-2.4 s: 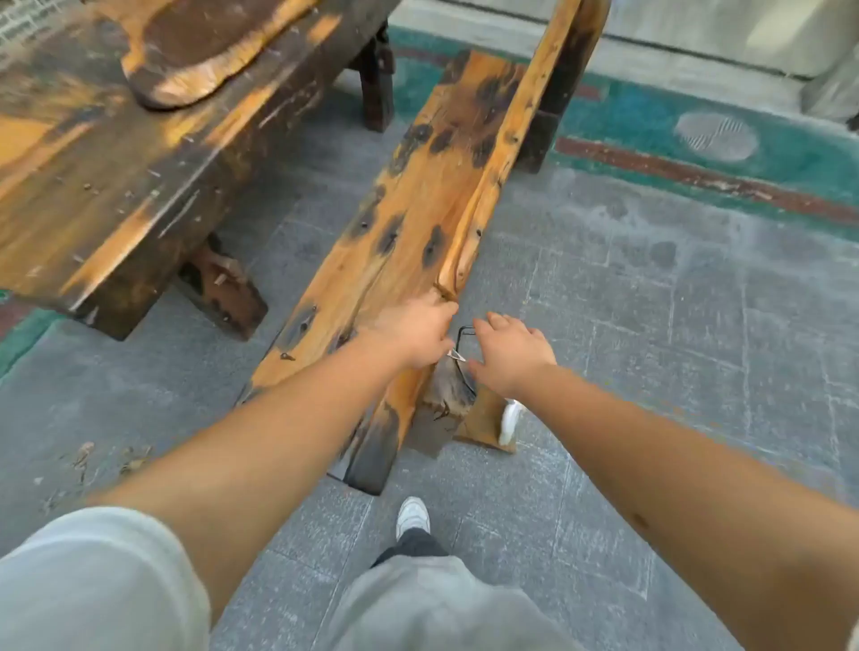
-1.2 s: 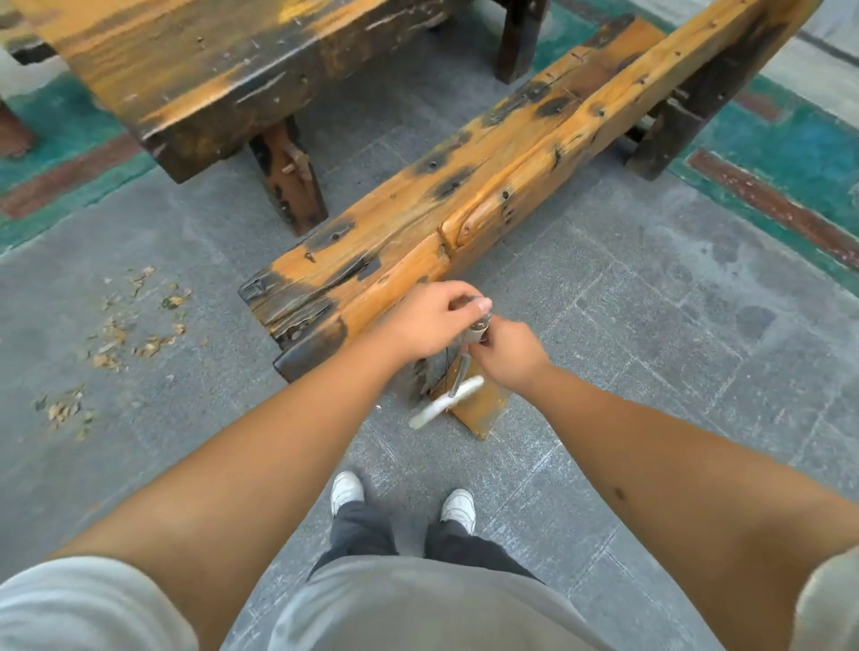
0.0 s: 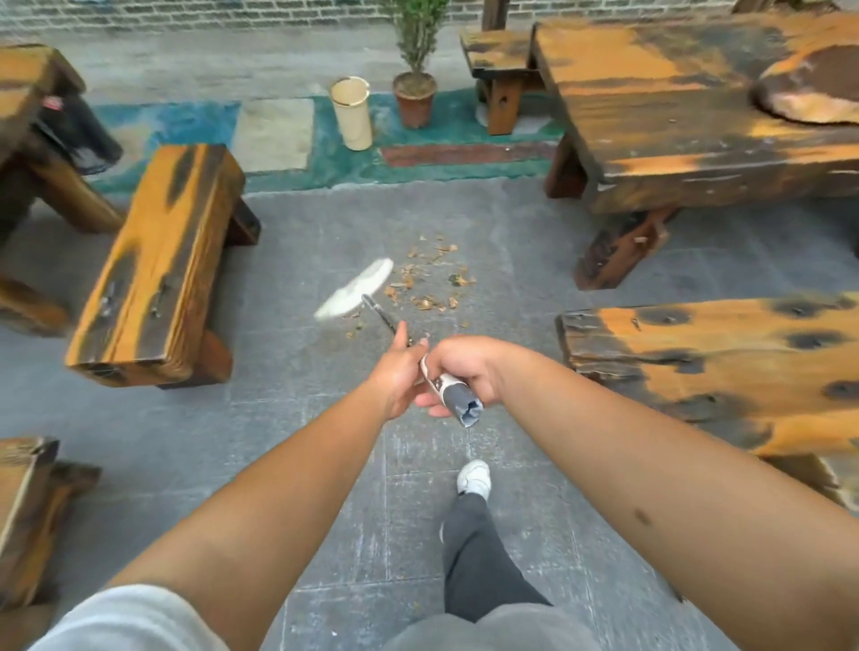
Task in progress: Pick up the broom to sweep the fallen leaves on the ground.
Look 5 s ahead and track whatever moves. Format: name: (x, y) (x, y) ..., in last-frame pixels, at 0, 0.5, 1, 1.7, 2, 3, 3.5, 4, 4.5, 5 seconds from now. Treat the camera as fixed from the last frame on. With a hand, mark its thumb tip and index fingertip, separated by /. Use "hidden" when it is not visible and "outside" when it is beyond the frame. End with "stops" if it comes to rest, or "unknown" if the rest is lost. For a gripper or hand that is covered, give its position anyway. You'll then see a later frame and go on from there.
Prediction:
white broom with metal handle: (395, 329) (359, 214) (326, 228) (341, 265) (381, 279) (401, 225) (370, 274) (373, 274) (408, 254) (363, 283)
left hand: (430, 346)/(402, 325) (365, 210)/(376, 221) (335, 238)/(333, 232) (349, 277)/(353, 275) (389, 294)/(392, 290) (401, 236)/(401, 233) (367, 284)/(368, 281) (371, 284)/(374, 284) (406, 265)/(407, 266) (349, 291)/(355, 294)
right hand: (430, 377)/(420, 378) (375, 245)/(379, 240) (327, 244)/(326, 233) (345, 275)/(346, 271) (383, 287)/(385, 282) (389, 230)/(394, 227) (350, 274)/(355, 271) (348, 278)/(359, 275) (381, 255)/(387, 251) (318, 278)/(329, 274)

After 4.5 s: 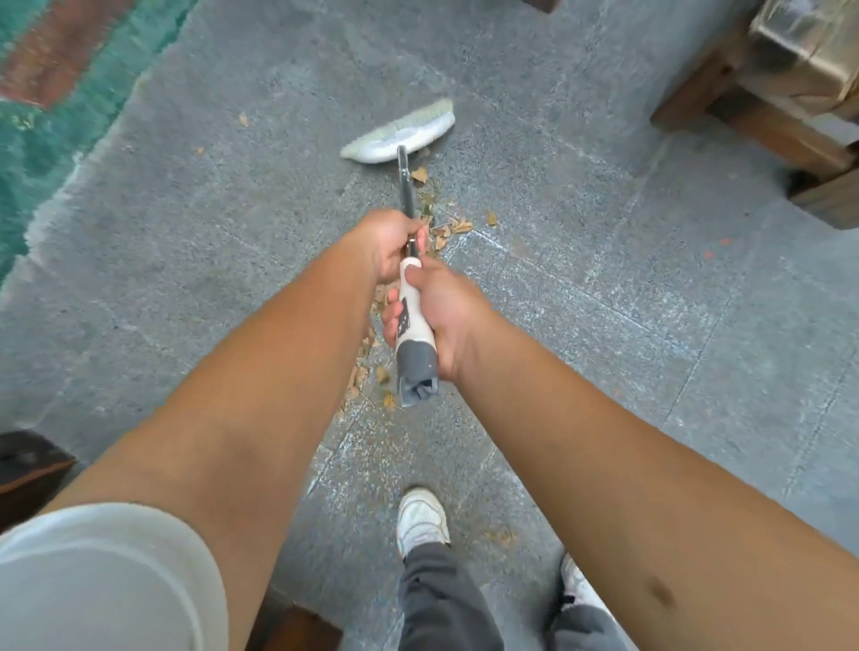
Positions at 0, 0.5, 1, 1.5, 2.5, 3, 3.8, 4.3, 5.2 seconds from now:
white broom with metal handle: (409, 208) (408, 362) (448, 473) (547, 318) (471, 581) (377, 570) (634, 425) (660, 418) (735, 434)
left hand: (418, 232)/(423, 230) (404, 396)/(413, 383) (448, 484)/(451, 467) (532, 335)/(542, 339) (491, 552)/(490, 548) (420, 560)/(423, 544) (640, 397)/(647, 386) (669, 393)/(658, 380) (724, 394)/(739, 391)
right hand: (405, 274)/(395, 251) (383, 490)/(383, 450) outside/(451, 613) (537, 407)/(534, 374) outside outside/(442, 620) (807, 425)/(757, 421) (823, 424)/(751, 412) outside/(833, 418)

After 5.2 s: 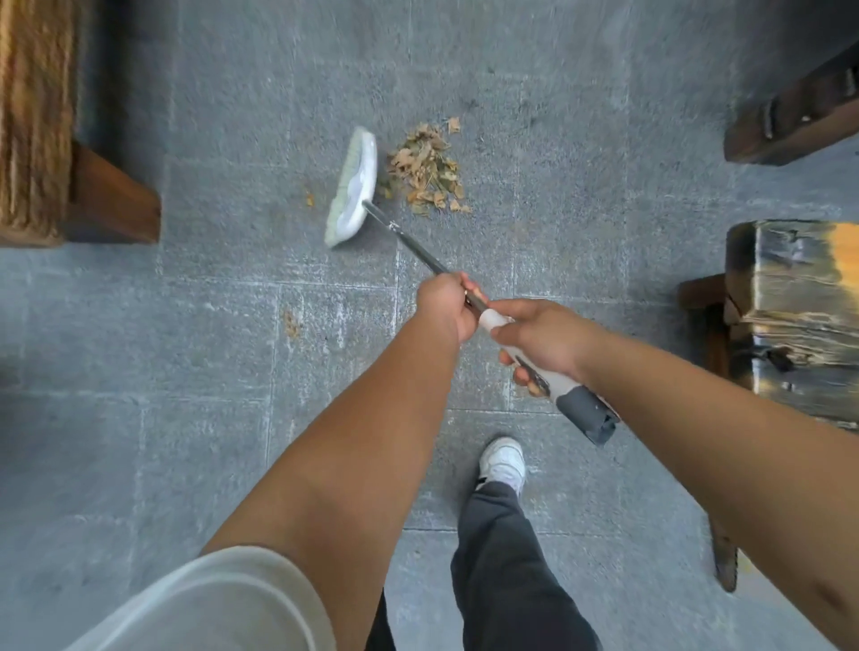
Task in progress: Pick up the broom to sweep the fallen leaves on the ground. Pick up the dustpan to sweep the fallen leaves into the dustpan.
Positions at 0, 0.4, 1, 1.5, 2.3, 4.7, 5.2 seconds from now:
white broom with metal handle: (436, 267) (360, 347) (474, 211) (403, 214) (430, 139) hidden outside
left hand: (465, 283)/(469, 278) (394, 346)/(396, 338) (499, 229)/(503, 218) (431, 238)/(433, 229) (433, 187)/(436, 192) unknown
right hand: (492, 332)/(477, 305) (441, 376)/(412, 358) (548, 251)/(525, 246) (465, 256)/(451, 248) (406, 197)/(415, 175) unknown

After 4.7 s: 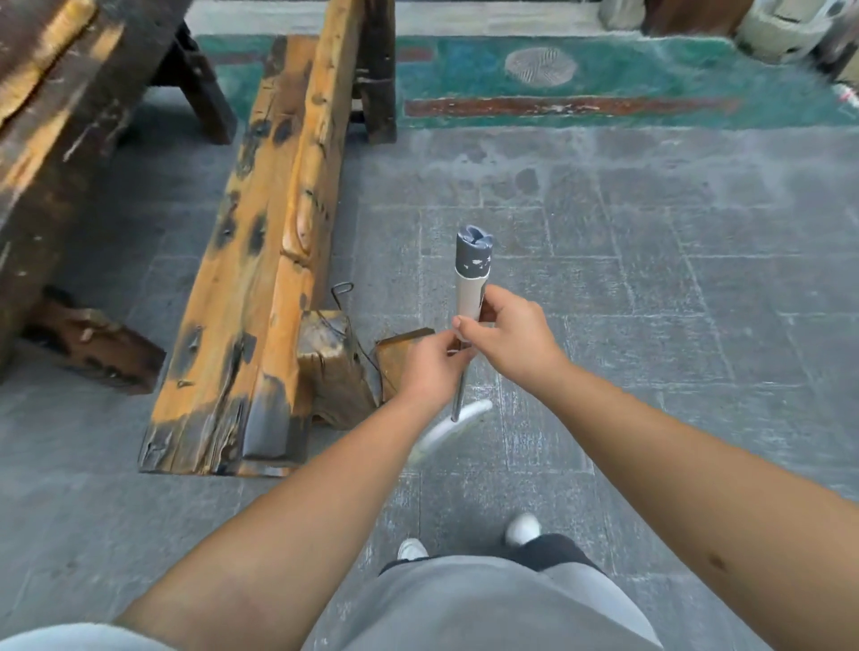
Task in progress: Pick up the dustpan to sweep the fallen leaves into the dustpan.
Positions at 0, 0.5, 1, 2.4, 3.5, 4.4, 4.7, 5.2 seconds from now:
white broom with metal handle: (463, 365) (433, 254) (391, 259) (457, 276) (542, 563) outside outside outside
rusty metal dustpan with long handle: (400, 362) (400, 362) (400, 362) (424, 315) (465, 555) outside outside outside
right hand: (455, 322)/(468, 323) (422, 236)/(418, 227) (388, 260)/(381, 253) (466, 293)/(465, 282) (586, 547)/(554, 544) outside outside outside

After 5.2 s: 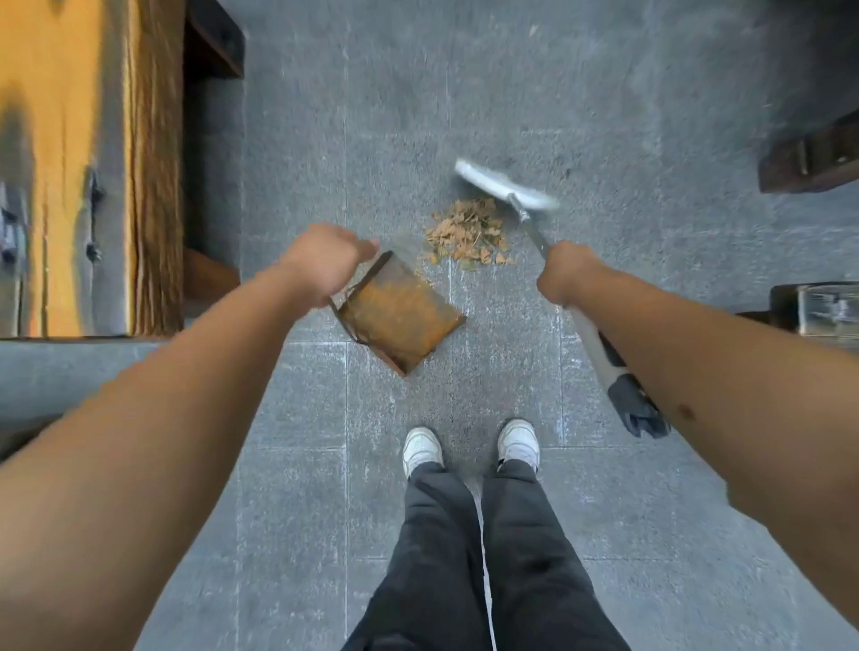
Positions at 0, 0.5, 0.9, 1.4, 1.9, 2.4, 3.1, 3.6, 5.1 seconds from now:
white broom with metal handle: (541, 244) (496, 273) (474, 329) (468, 384) (498, 374) (446, 397) (460, 384) (475, 412) (453, 404)
rusty metal dustpan with long handle: (400, 314) (385, 314) (387, 325) (402, 348) (385, 362) (362, 369) (360, 370) (363, 377) (340, 402)
pile of dry fallen leaves: (467, 234) (467, 234) (467, 234) (467, 234) (467, 234) (467, 234) (467, 234) (467, 234) (376, 336)
left hand: (377, 238)/(362, 266) (360, 230)/(335, 251) (405, 206)/(384, 220) (416, 222)/(395, 239) (378, 272)/(362, 298) (359, 277)/(354, 293) (362, 275)/(353, 299) (349, 302)/(327, 323) (323, 329)/(316, 328)
right hand: (555, 278)/(556, 273) (504, 308)/(512, 295) (489, 360)/(488, 345) (490, 419)/(481, 398) (521, 408)/(508, 392) (448, 423)/(441, 399) (459, 412)/(462, 384) (472, 445)/(471, 406) (453, 435)/(452, 406)

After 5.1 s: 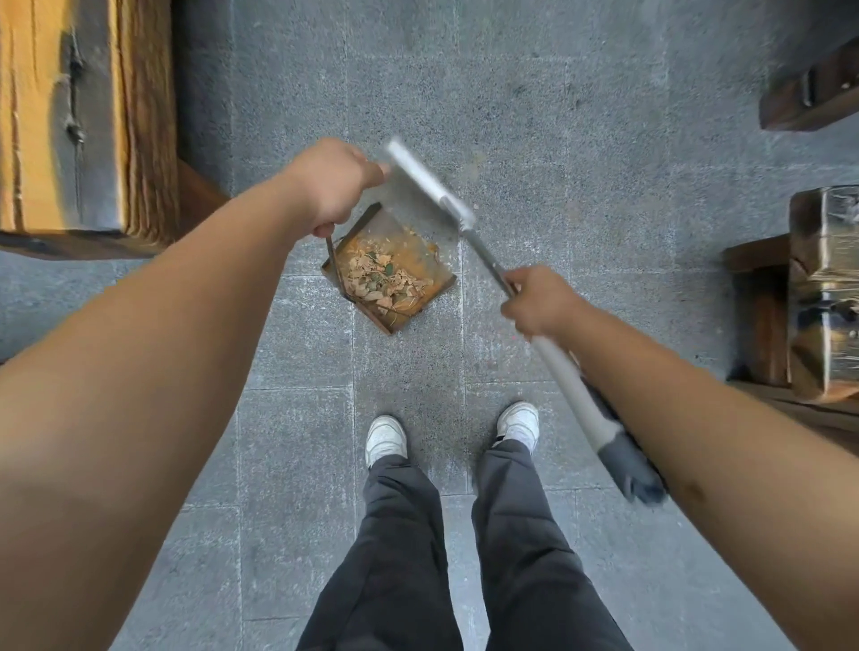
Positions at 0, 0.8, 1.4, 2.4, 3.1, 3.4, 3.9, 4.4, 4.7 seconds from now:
white broom with metal handle: (505, 282) (465, 325) (463, 299) (438, 358) (452, 301) (426, 346) (430, 321) (462, 316) (446, 329)
rusty metal dustpan with long handle: (389, 270) (380, 277) (357, 295) (341, 305) (306, 311) (314, 312) (320, 302) (308, 316) (287, 355)
pile of dry fallen leaves: (380, 275) (372, 279) (358, 300) (355, 304) (335, 311) (338, 314) (334, 310) (332, 311) (319, 340)
left hand: (378, 174)/(362, 185) (370, 182)/(355, 207) (342, 209)/(314, 233) (332, 217)/(315, 238) (319, 201)/(293, 226) (348, 169)/(324, 197) (347, 180)/(321, 199) (267, 239)/(226, 268) (253, 280)/(200, 302)
right hand: (507, 312)/(500, 288) (467, 357)/(457, 318) (466, 332)/(465, 311) (443, 387)/(437, 349) (454, 330)/(449, 305) (429, 373)/(423, 339) (432, 352)/(431, 322) (460, 346)/(453, 308) (448, 360)/(444, 327)

